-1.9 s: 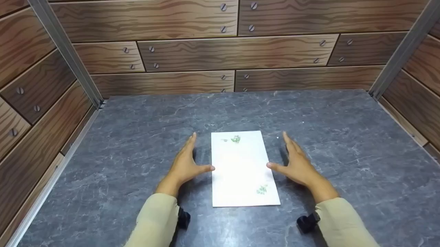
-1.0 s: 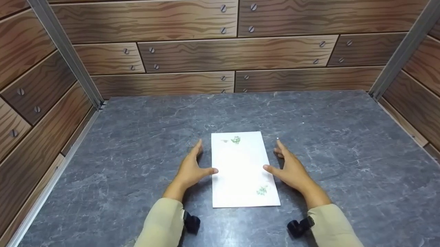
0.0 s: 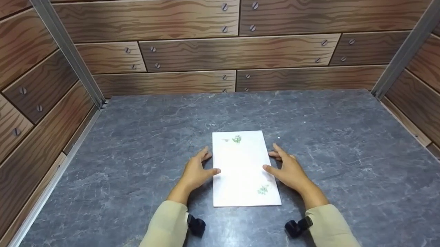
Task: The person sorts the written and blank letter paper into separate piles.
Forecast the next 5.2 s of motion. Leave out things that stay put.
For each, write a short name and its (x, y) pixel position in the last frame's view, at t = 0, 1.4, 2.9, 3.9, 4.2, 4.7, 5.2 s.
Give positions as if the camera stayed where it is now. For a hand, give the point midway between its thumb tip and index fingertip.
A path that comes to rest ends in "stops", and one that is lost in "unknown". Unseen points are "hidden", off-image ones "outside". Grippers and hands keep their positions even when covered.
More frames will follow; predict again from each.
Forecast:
white letter paper with green floral print: (242, 167) (242, 165) (225, 159) (198, 162) (192, 164) (184, 167) (181, 169)
left hand: (220, 160) (220, 160) (203, 156) (178, 158) (172, 161) (165, 163) (162, 164)
right hand: (274, 156) (273, 157) (259, 153) (233, 154) (227, 156) (219, 158) (216, 160)

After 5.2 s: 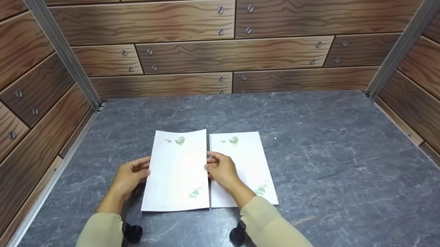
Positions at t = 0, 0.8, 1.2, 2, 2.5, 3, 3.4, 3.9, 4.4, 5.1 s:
left hand: (159, 166) (156, 168) (155, 167) (154, 163) (152, 154) (164, 153) (177, 154) (195, 152) (210, 154) (219, 158)
right hand: (213, 161) (212, 163) (214, 162) (215, 160) (215, 152) (222, 150) (233, 148) (247, 146) (257, 145) (268, 149)

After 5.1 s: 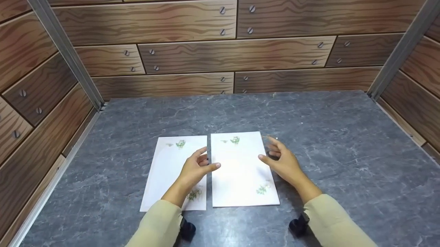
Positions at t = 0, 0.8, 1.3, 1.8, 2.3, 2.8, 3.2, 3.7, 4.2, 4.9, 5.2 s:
white letter paper with green floral print: (241, 168) (241, 168) (241, 168) (241, 168) (242, 168) (241, 168) (239, 165) (233, 162) (219, 160) (199, 163) (192, 164)
left hand: (220, 157) (221, 159) (221, 160) (221, 159) (221, 160) (218, 163) (217, 162) (210, 159) (197, 157) (178, 159) (171, 160)
right hand: (269, 149) (271, 156) (272, 156) (272, 156) (273, 157) (272, 157) (270, 158) (265, 155) (252, 154) (233, 156) (227, 158)

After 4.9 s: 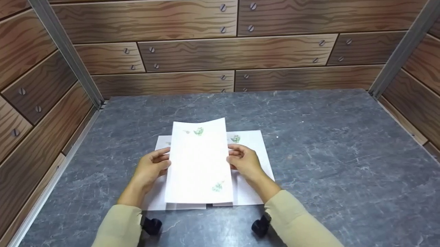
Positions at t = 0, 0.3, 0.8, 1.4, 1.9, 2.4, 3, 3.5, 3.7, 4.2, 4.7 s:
white letter paper with green floral print: (199, 161) (193, 163) (182, 166) (177, 168) stops
left hand: (179, 158) (171, 159) (162, 160) (157, 163) (157, 165) (157, 166) (156, 166) (158, 161) (158, 155) (166, 148) (186, 148)
right hand: (234, 154) (227, 156) (218, 159) (213, 160) (212, 160) (213, 160) (214, 160) (215, 154) (215, 151) (222, 146) (234, 143)

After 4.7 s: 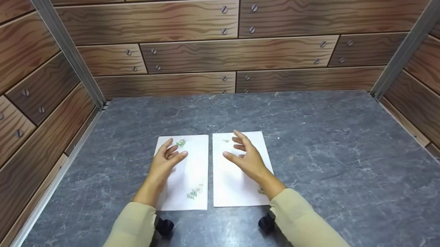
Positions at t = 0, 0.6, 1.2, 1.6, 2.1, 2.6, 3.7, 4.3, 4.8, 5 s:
left hand: (187, 148) (202, 148) (214, 151) (219, 154) (221, 156) (221, 158) (221, 159) (219, 162) stops
right hand: (235, 144) (255, 142) (269, 145) (274, 148) (275, 154) (275, 157) (274, 156) (274, 157) stops

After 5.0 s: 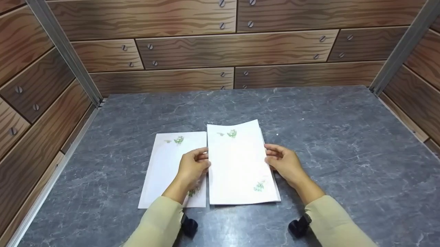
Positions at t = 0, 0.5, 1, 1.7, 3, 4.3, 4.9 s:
white letter paper with green floral print: (238, 163) (232, 160) (220, 159) (199, 163) (178, 167) stops
left hand: (216, 158) (210, 155) (198, 155) (178, 159) (159, 161) (155, 163) (155, 158)
right hand: (270, 154) (266, 154) (254, 153) (234, 155) (214, 160) (213, 160) (214, 156)

